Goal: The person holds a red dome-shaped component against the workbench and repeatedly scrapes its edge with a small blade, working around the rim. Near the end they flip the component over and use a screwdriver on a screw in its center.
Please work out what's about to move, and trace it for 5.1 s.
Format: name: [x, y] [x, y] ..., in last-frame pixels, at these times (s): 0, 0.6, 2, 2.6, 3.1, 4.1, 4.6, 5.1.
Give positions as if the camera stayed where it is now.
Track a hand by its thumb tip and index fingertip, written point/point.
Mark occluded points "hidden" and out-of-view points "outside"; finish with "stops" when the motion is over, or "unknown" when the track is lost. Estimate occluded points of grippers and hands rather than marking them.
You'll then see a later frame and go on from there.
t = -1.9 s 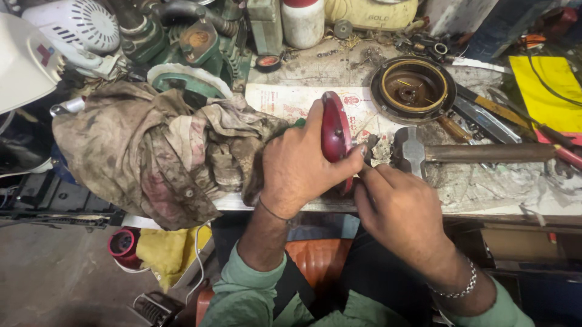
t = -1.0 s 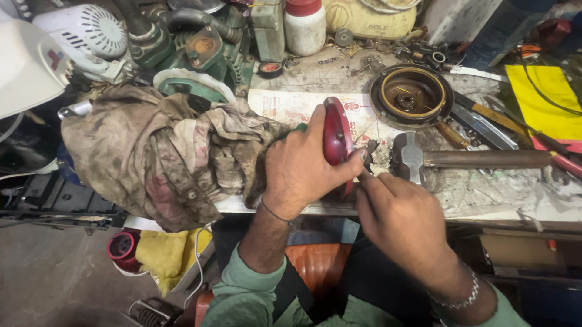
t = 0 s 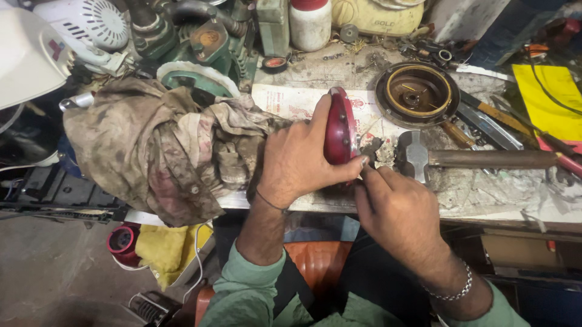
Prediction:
left hand: [362, 161]/[326, 92] [359, 151]/[317, 100] [370, 150]/[329, 101] [371, 150]/[329, 102] [376, 150]/[333, 91] [370, 153]/[328, 94] [366, 151]/[325, 96] [353, 143]/[318, 105]
right hand: [360, 188]/[366, 172] [367, 198]/[367, 176] [362, 194]/[367, 181] [362, 189]/[371, 186] [367, 189]/[374, 184] [366, 192]/[367, 175] [366, 190]/[370, 175] [361, 193]/[361, 171]

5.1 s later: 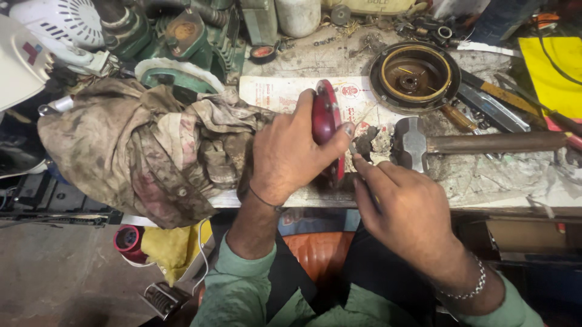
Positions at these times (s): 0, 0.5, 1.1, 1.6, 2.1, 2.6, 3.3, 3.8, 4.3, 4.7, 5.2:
red dome-shaped motor cover: [328, 125] [329, 123] [331, 122] [332, 123] [330, 125] [330, 127] [335, 127] [335, 127] [337, 127] [342, 128] [327, 122]
small scraping blade: [356, 156] [356, 154] [356, 152] [357, 155] [358, 157] [359, 166] [363, 164] [362, 159] [366, 163] [369, 171] [357, 153]
left hand: [348, 133]/[310, 94] [352, 131]/[308, 92] [353, 130]/[308, 94] [355, 128]/[311, 97] [354, 132]/[312, 97] [363, 154]/[308, 87] [362, 149]/[316, 91] [362, 146]/[315, 89] [365, 146]/[315, 92] [371, 165]/[318, 88] [356, 143]/[309, 98]
right hand: [358, 185]/[357, 162] [360, 182]/[357, 159] [359, 182]/[357, 159] [359, 183]/[357, 160] [361, 184]/[358, 159] [358, 183]/[363, 172] [360, 186]/[370, 184] [359, 183]/[368, 177] [360, 182]/[370, 181] [361, 182]/[372, 176] [360, 185]/[359, 163]

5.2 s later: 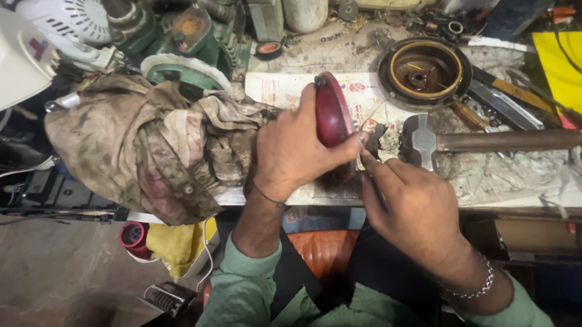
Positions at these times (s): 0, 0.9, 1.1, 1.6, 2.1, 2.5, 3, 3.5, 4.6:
small scraping blade: [364, 151] [364, 165] [362, 162] [364, 160] [366, 158] [365, 162] [372, 157] [365, 156] [367, 155]
left hand: [363, 141]/[316, 94] [360, 140]/[314, 98] [359, 141]/[317, 101] [365, 141]/[317, 105] [363, 142]/[315, 97] [366, 148]/[319, 101] [370, 162]/[317, 88] [362, 143]/[315, 89] [358, 146]/[311, 83]
right hand: [367, 183]/[366, 161] [365, 188]/[361, 166] [364, 188]/[362, 167] [365, 187]/[364, 167] [366, 184]/[368, 168] [365, 184]/[366, 166] [367, 179]/[375, 171] [367, 186]/[367, 165] [372, 185]/[368, 161]

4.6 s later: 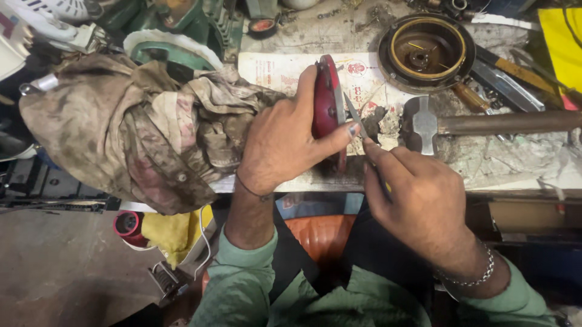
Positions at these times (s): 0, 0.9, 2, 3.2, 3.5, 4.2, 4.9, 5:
small scraping blade: [366, 139] [362, 152] [363, 143] [368, 150] [366, 146] [360, 152] [360, 146] [363, 150]
left hand: [357, 130]/[308, 63] [350, 111]/[312, 77] [365, 124]/[314, 72] [368, 142]/[311, 73] [367, 127]/[314, 62] [353, 118]/[309, 71] [360, 121]/[312, 71] [361, 125]/[315, 71]
right hand: [371, 170]/[367, 145] [363, 177]/[360, 153] [364, 172]/[364, 152] [363, 169]/[371, 164] [363, 167]/[372, 163] [362, 176]/[356, 152] [360, 172]/[360, 156] [362, 173]/[360, 150]

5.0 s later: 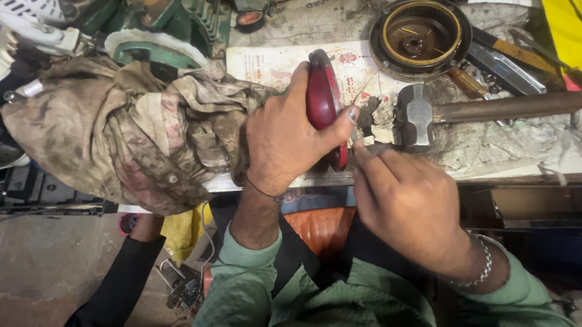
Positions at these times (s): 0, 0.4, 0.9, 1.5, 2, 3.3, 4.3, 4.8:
small scraping blade: [357, 143] [360, 138] [362, 137] [351, 132] stops
left hand: [355, 117]/[307, 64] [360, 118]/[305, 60] [359, 138]/[302, 60] [350, 117]/[303, 65] [355, 150]/[297, 66] [357, 138]/[307, 57] [350, 101]/[302, 69] [353, 129]/[303, 56]
right hand: [358, 166]/[355, 142] [360, 164]/[359, 146] [362, 164]/[366, 152] [354, 164]/[352, 147] [360, 168]/[365, 160] [360, 163]/[366, 152] [359, 167]/[354, 146] [356, 164]/[357, 143]

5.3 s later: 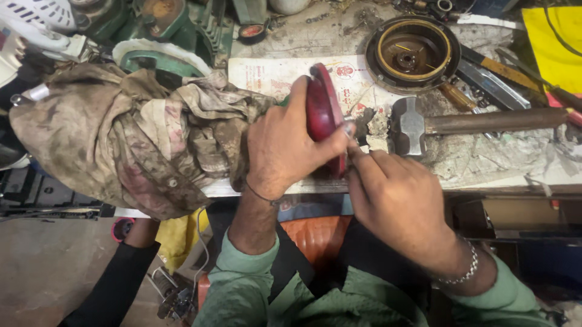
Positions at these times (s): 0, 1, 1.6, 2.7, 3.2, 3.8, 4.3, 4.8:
small scraping blade: [351, 143] [359, 148] [352, 146] [357, 154] [354, 142] [355, 145] [353, 142] [353, 141]
left hand: [350, 130]/[306, 87] [356, 127]/[304, 71] [352, 125]/[304, 78] [349, 127]/[302, 77] [355, 127]/[304, 81] [355, 155]/[292, 74] [353, 133]/[305, 79] [352, 124]/[303, 78]
right hand: [356, 173]/[355, 158] [362, 174]/[358, 154] [355, 173]/[352, 155] [355, 176]/[352, 153] [358, 173]/[357, 153] [357, 172]/[363, 168] [358, 174]/[356, 151] [358, 172]/[355, 151]

